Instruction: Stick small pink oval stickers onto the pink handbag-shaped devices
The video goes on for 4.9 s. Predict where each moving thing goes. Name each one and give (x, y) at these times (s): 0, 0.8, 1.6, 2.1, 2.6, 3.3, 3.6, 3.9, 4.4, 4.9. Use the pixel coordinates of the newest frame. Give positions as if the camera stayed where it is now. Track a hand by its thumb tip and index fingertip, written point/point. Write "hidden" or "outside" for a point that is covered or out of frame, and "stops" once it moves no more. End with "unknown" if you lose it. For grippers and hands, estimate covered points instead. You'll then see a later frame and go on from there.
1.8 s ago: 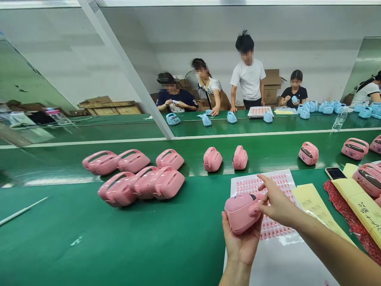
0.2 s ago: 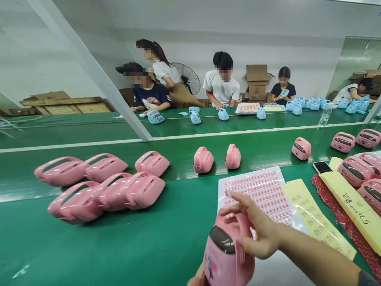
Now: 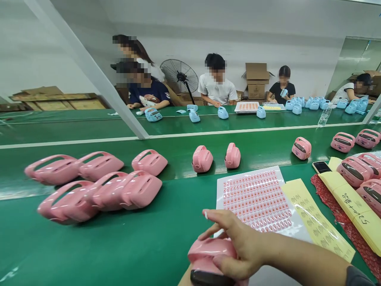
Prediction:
pink handbag-shaped device: (215, 262) (164, 234) stops
white sheet of pink oval stickers: (261, 220) (261, 220) (260, 222) (253, 227) (245, 237) (245, 243) (248, 238) (249, 233) (252, 233) (258, 231)
right hand: (217, 267)/(207, 214) (284, 180)/(287, 164) (282, 171)/(286, 156) (237, 195)/(235, 164) (231, 207)/(229, 168) (231, 213)/(222, 177) (228, 213)/(221, 179) (249, 202)/(245, 167) (256, 187)/(250, 167) (277, 177)/(281, 164)

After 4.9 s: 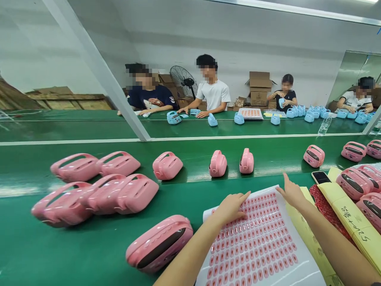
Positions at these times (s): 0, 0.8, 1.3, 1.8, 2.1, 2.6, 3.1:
left hand: (244, 219)/(252, 194) (261, 211)/(262, 200) (261, 204)/(259, 201) (262, 201)/(257, 200) (256, 205)/(258, 194) (249, 200)/(247, 202) (235, 204)/(233, 206)
right hand: (276, 187)/(280, 173) (277, 198)/(286, 175) (266, 210)/(264, 179) (274, 196)/(270, 182) (276, 194)/(271, 180) (269, 199)/(263, 177) (268, 197)/(261, 180)

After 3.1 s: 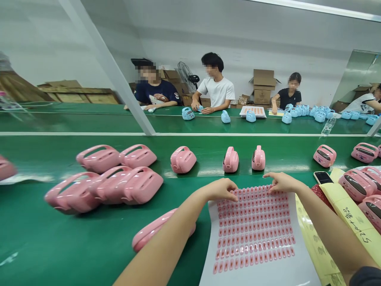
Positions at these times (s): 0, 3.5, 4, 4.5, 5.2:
pink handbag-shaped device: (156, 230) (240, 225) (249, 231) (252, 241) (256, 250)
white sheet of pink oval stickers: (255, 238) (270, 249) stops
left hand: (237, 199)/(235, 201) (231, 245)/(242, 212) (257, 262)/(243, 211) (258, 269)/(246, 220) outside/(255, 237)
right hand: (270, 194)/(263, 177) (282, 178)/(275, 164) (252, 220)/(256, 184) (260, 228)/(252, 190) (262, 225)/(261, 186)

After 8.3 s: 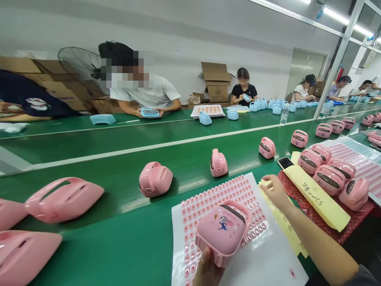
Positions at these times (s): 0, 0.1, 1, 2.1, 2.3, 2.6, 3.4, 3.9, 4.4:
yellow sticker sheet: (285, 224) (285, 224) (285, 224) (285, 224) (285, 224) (285, 224) (282, 208) (278, 208) (282, 221)
right hand: (261, 189)/(261, 183) (274, 180)/(273, 181) (271, 186)/(271, 188) (271, 187)/(271, 189) (271, 186)/(271, 189) (271, 187)/(271, 189) (292, 259)/(288, 245) (287, 253)/(288, 250) (275, 192)/(272, 193)

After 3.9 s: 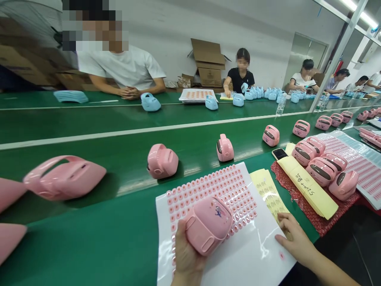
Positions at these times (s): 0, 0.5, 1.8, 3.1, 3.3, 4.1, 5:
pink handbag-shaped device: (208, 225) (208, 225) (204, 224) (215, 223) (215, 223) (200, 233) (190, 229)
yellow sticker sheet: (271, 199) (274, 211) (268, 220) stops
left hand: (189, 213)/(198, 203) (186, 216)/(196, 204) (183, 216)/(195, 204) (200, 209)/(200, 205) (199, 208)/(200, 206) (184, 236)/(182, 217) (164, 243)/(183, 215)
right hand: (276, 239)/(277, 236) (267, 183)/(265, 183) (261, 179)/(262, 182) (216, 214)/(218, 215) (216, 212)/(217, 213) unknown

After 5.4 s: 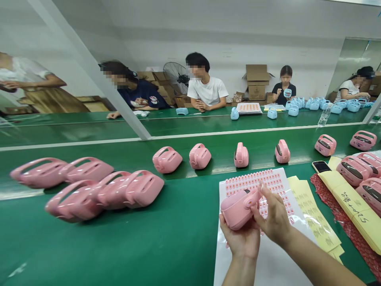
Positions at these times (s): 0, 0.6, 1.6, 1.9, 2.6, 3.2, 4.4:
pink handbag-shaped device: (240, 208) (226, 220) (259, 225) (259, 228) (272, 233) (271, 150) (277, 149)
pink handbag-shaped device: (282, 151) (282, 151) (282, 151) (282, 151) (282, 151) (282, 151) (257, 227)
left hand: (226, 211)/(239, 195) (203, 226)/(213, 205) (260, 248)/(247, 204) (260, 249)/(247, 207) (275, 258)/(265, 215) (262, 222)/(262, 204) (235, 228)/(242, 210)
right hand: (255, 206)/(260, 187) (273, 171)/(269, 158) (261, 216)/(253, 184) (264, 223)/(257, 204) (270, 203)/(262, 179) (274, 146)/(277, 135) (294, 185)/(293, 186)

